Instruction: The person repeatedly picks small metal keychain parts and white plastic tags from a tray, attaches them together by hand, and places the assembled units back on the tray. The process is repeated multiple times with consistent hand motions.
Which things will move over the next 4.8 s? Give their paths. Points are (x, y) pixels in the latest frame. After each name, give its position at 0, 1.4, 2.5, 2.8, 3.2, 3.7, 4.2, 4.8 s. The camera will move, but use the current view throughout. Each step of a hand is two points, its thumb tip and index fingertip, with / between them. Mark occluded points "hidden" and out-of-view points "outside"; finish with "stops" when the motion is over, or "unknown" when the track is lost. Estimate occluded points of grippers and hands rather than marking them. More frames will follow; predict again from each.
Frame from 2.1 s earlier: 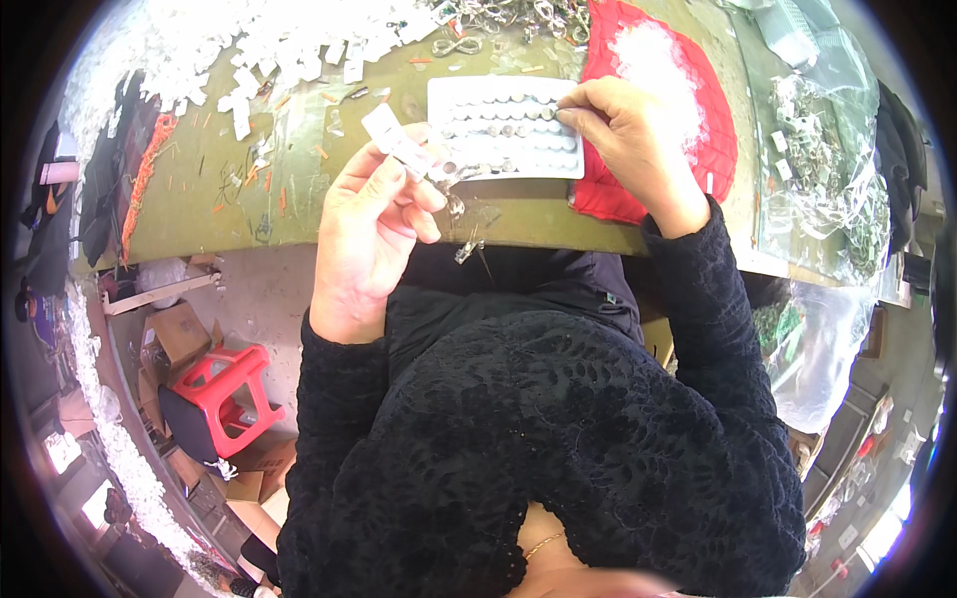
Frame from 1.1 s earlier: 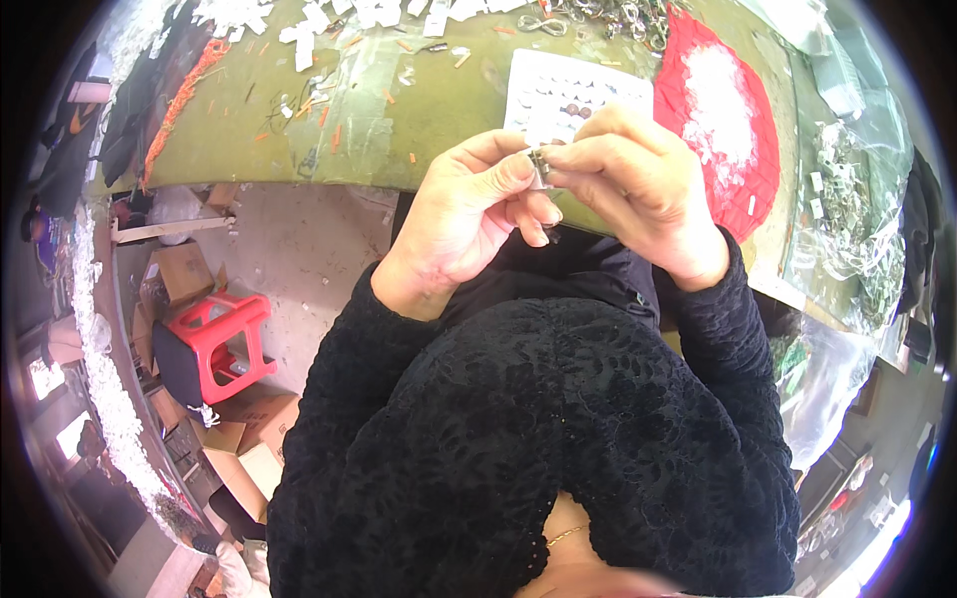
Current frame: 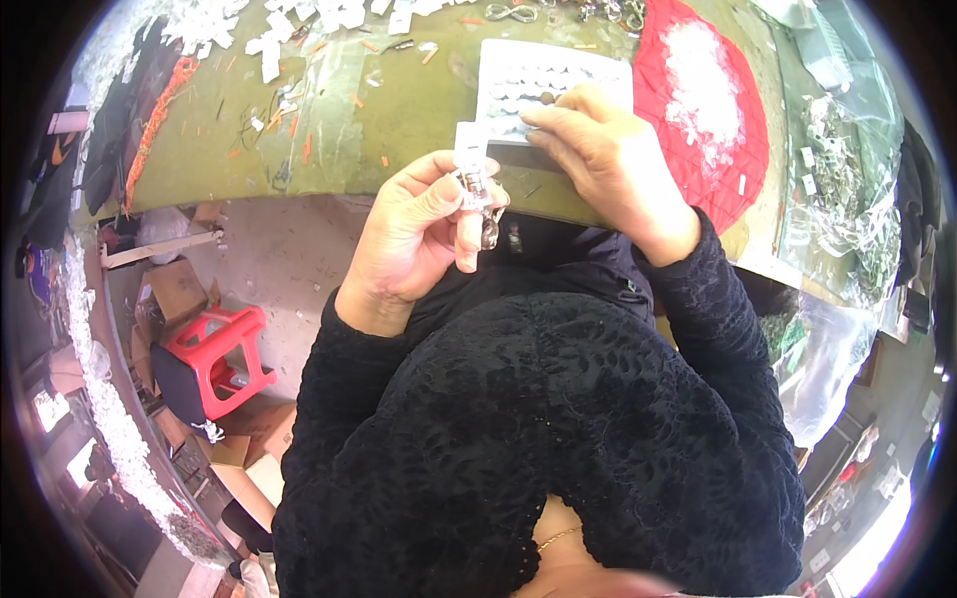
white plastic battery case with coiled wire: (473, 172) (484, 162) (497, 201) (488, 178) (482, 168) (495, 188) (533, 187) (564, 197)
silver button cell battery: (473, 185) (486, 174) (500, 212) hidden hidden hidden hidden hidden
silver button cell battery: hidden (522, 132) (498, 198) hidden hidden hidden hidden hidden
small clear plastic tab: hidden hidden hidden hidden hidden hidden (709, 182) (626, 182)
left hand: (449, 173)/(487, 164) (460, 163)/(489, 155) (479, 190)/(504, 188) (464, 161)/(485, 158) (484, 185)/(483, 154) (470, 179)/(500, 154) (509, 187)/(545, 154) (542, 183)/(576, 177)
right hand: (545, 137)/(540, 123) (538, 137)/(539, 121) (513, 181)/(486, 162) (520, 213)/(481, 174) (524, 193)/(487, 161) (556, 227)/(543, 189) (713, 191)/(716, 185) (646, 195)/(646, 177)

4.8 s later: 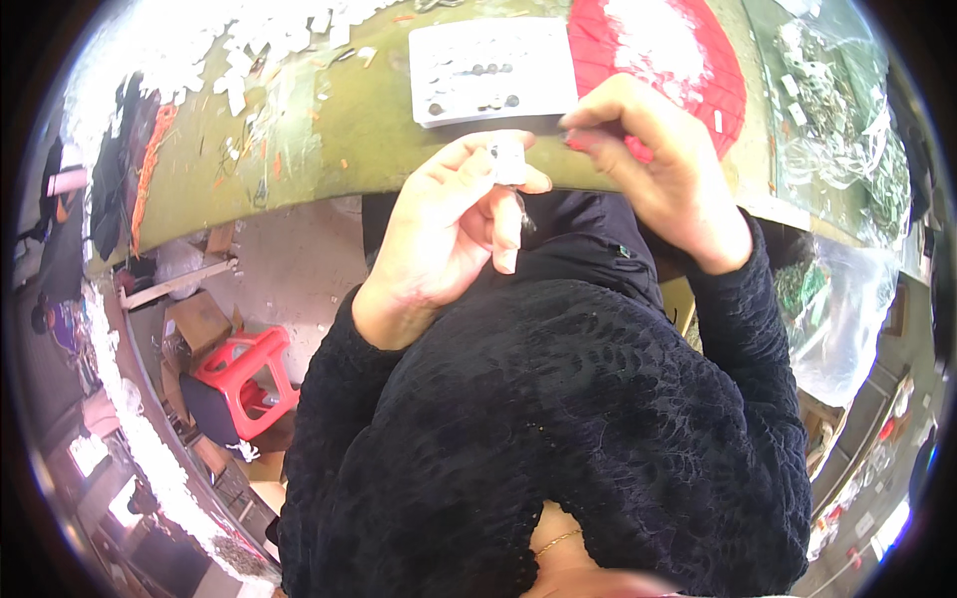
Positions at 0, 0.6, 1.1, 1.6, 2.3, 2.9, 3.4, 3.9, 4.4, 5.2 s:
white plastic battery case with coiled wire: (507, 161) (499, 185) (499, 175) (360, 170) hidden hidden (349, 99) stops
white hinged plastic battery case: hidden hidden hidden hidden hidden hidden hidden hidden (207, 111) (223, 101)
coiled wire with small switch: hidden hidden hidden hidden (453, 170) (475, 80) (393, 37) (351, 141) (324, 132) (315, 135)
small clear plastic tab: (565, 132) (493, 171) hidden hidden hidden hidden hidden hidden hidden hidden
left hand: (476, 151)/(517, 140) (473, 160)/(511, 168) (471, 159)/(501, 165) (326, 164)/(355, 170) (433, 189)/(444, 183) (447, 238)/(449, 225) (335, 115)/(338, 80) (309, 135)/(309, 121) (312, 147)/(313, 135) (256, 96)/(241, 103)
right hand: (591, 141)/(584, 121) (521, 176)/(507, 167) (524, 178)/(523, 165) (472, 242)/(457, 192) (479, 154)/(470, 138) (492, 83)/(473, 71) (383, 54)/(385, 64) (343, 136)/(334, 114) (339, 143)/(316, 120) (333, 139)/(313, 125)

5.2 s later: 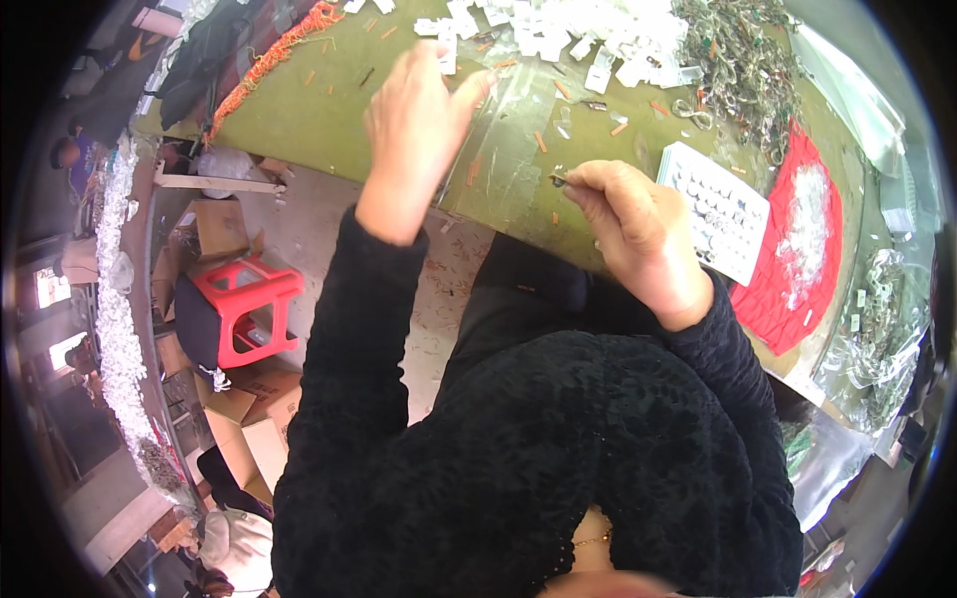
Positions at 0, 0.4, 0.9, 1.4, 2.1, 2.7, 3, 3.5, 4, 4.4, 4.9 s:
white hinged plastic battery case: (446, 54) (493, 119) (555, 167) (565, 188) (537, 172) (550, 186) (552, 181) (585, 191) (623, 222) (628, 221) (635, 222)
coiled wire with small switch: (565, 185) (602, 209) (600, 221) (599, 221) (590, 235) (595, 235) (585, 223) (613, 235) (629, 261) (631, 264) (631, 269)
left hand: (478, 74)/(448, 65) (491, 128)/(483, 110) (560, 184)/(567, 159) (563, 195)/(571, 171) (555, 183)/(556, 160) (552, 195)/(553, 163) (543, 180)/(569, 166) (554, 186)/(588, 167) (591, 222)/(624, 198) (602, 224)/(628, 199) (613, 224)/(634, 201)
right hand: (577, 200)/(577, 179) (591, 174)/(587, 159) (599, 183)/(583, 180) (611, 192)/(594, 190) (584, 216)/(571, 185) (594, 198)/(594, 195) (583, 201)/(579, 203) (735, 232)/(740, 222) (718, 261)/(725, 252) (717, 243)/(718, 232) (727, 249)/(716, 230)

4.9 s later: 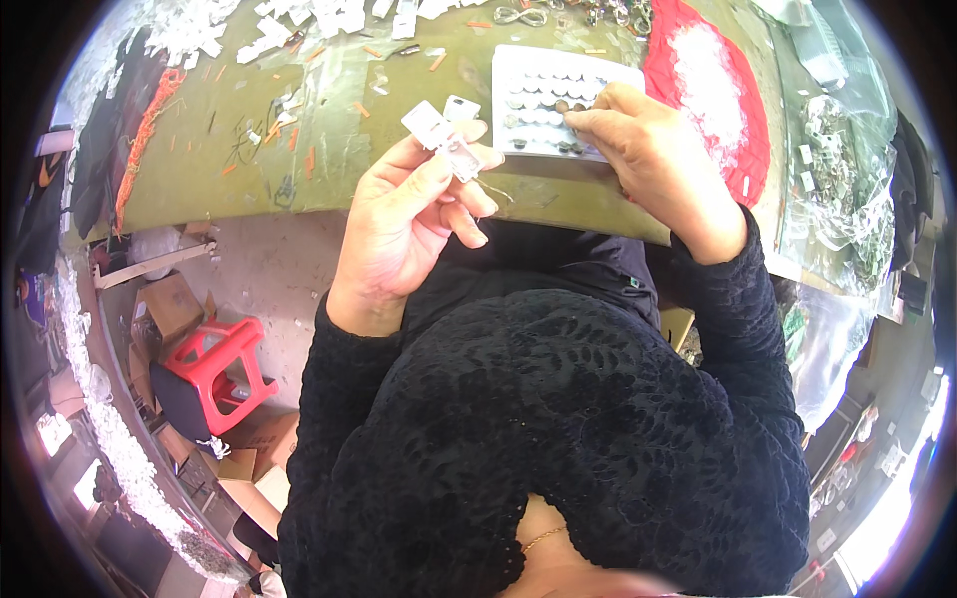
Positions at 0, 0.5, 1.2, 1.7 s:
white hinged plastic battery case: (443, 142) (470, 151) (471, 167) (437, 139)
coiled wire with small switch: (486, 194) (491, 205) (499, 221) (469, 203)
silver button cell battery: (565, 109) (488, 146) (464, 178) (442, 155)
left hand: (438, 155)/(468, 124) (447, 161)/(473, 137) (455, 173)/(476, 154) (415, 152)/(445, 131)
right hand: (604, 135)/(583, 120) (524, 155)/(513, 128) (490, 182)/(494, 160) (566, 103)/(556, 87)

